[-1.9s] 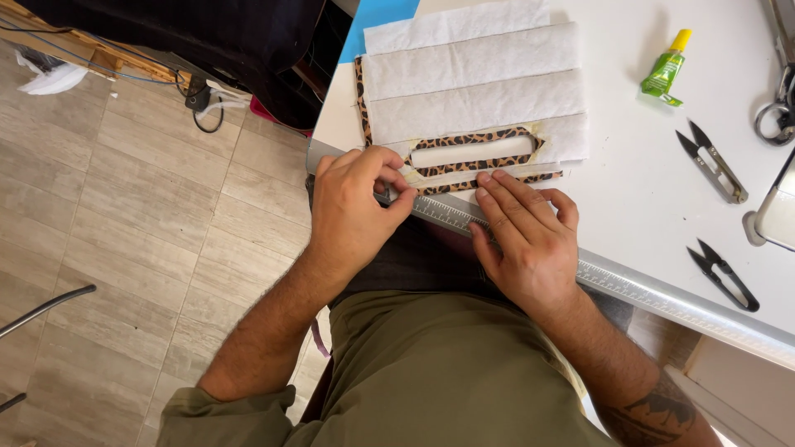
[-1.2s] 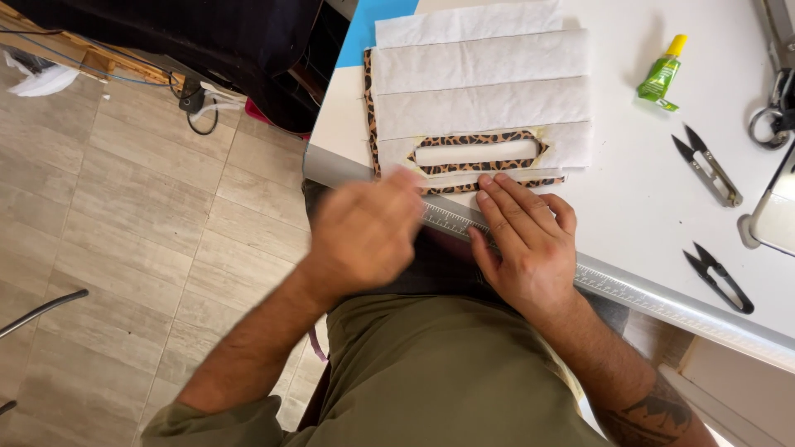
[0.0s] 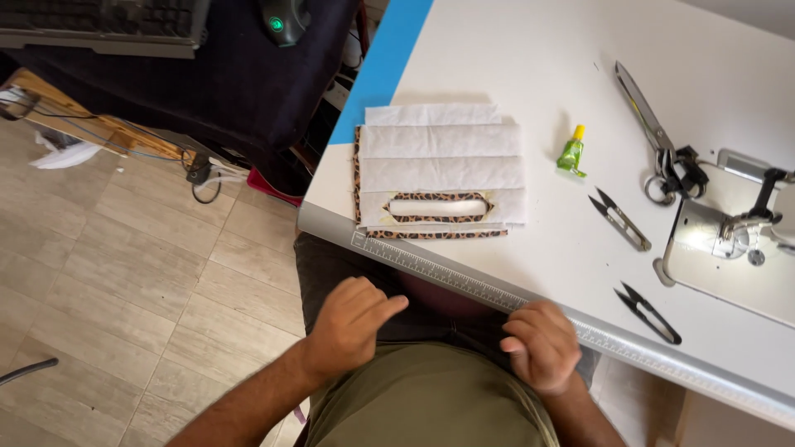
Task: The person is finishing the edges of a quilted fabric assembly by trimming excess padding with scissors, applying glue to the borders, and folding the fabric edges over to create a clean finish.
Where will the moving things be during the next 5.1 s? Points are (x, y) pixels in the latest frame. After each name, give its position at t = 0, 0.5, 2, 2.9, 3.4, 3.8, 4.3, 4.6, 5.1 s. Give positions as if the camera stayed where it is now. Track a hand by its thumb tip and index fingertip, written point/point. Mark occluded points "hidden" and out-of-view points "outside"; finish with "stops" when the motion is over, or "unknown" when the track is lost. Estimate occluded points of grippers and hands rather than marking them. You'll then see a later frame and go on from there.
left hand: (380, 302)/(404, 299) (355, 288)/(348, 277) (472, 303)/(473, 281) (498, 271)/(512, 275) (478, 319)/(530, 234) (511, 379)/(537, 252) (487, 275)/(509, 274) (496, 271)/(514, 264) (514, 313)/(507, 299)
right hand: (501, 348)/(508, 333) (520, 297)/(533, 292) (540, 263)/(561, 236) (541, 264)/(558, 243) (552, 259)/(567, 238) (542, 273)/(543, 276) (541, 297)/(537, 304) (526, 307)/(527, 311) (518, 309)/(515, 310)

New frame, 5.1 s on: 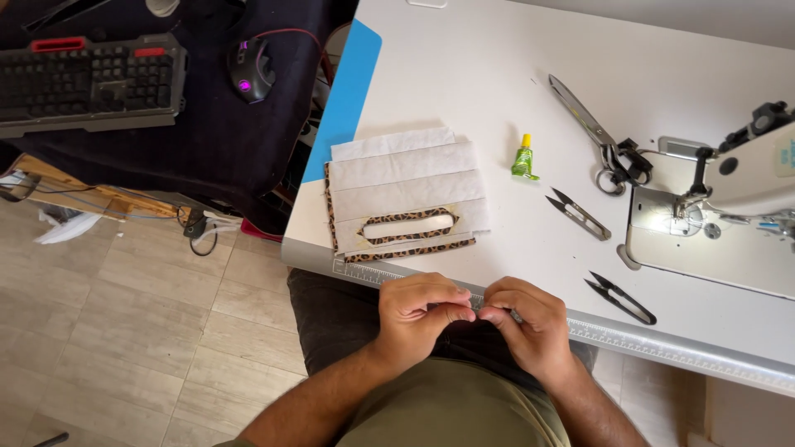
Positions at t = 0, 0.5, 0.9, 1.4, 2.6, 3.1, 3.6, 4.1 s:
white quilted fabric with leopard trim: (405, 195) (405, 195) (405, 195) (400, 190) (421, 181) stops
left hand: (477, 313)/(467, 301) (459, 313)/(477, 313) (498, 389)/(536, 305) (467, 206)/(440, 181) (455, 242)/(442, 248) (459, 241)/(452, 237) (478, 235)/(468, 240) (477, 228)/(463, 235)
right hand: (483, 310)/(483, 311) (481, 312)/(481, 317) (501, 351)/(472, 327) (610, 176)/(632, 146) (456, 282)/(457, 269) (454, 280)/(456, 263) (479, 279)/(483, 260) (473, 278)/(482, 253)

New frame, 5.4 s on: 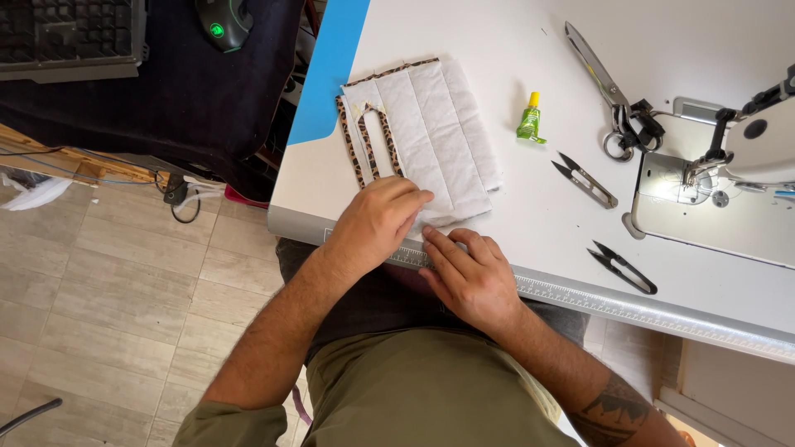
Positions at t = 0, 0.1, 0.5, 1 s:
left hand: (417, 206)/(429, 200) (418, 211)/(432, 205) (423, 230)/(427, 212) (447, 209)/(447, 216)
right hand: (422, 264)/(426, 244) (422, 265)/(427, 246) (443, 298)/(458, 291) (442, 275)/(454, 257)

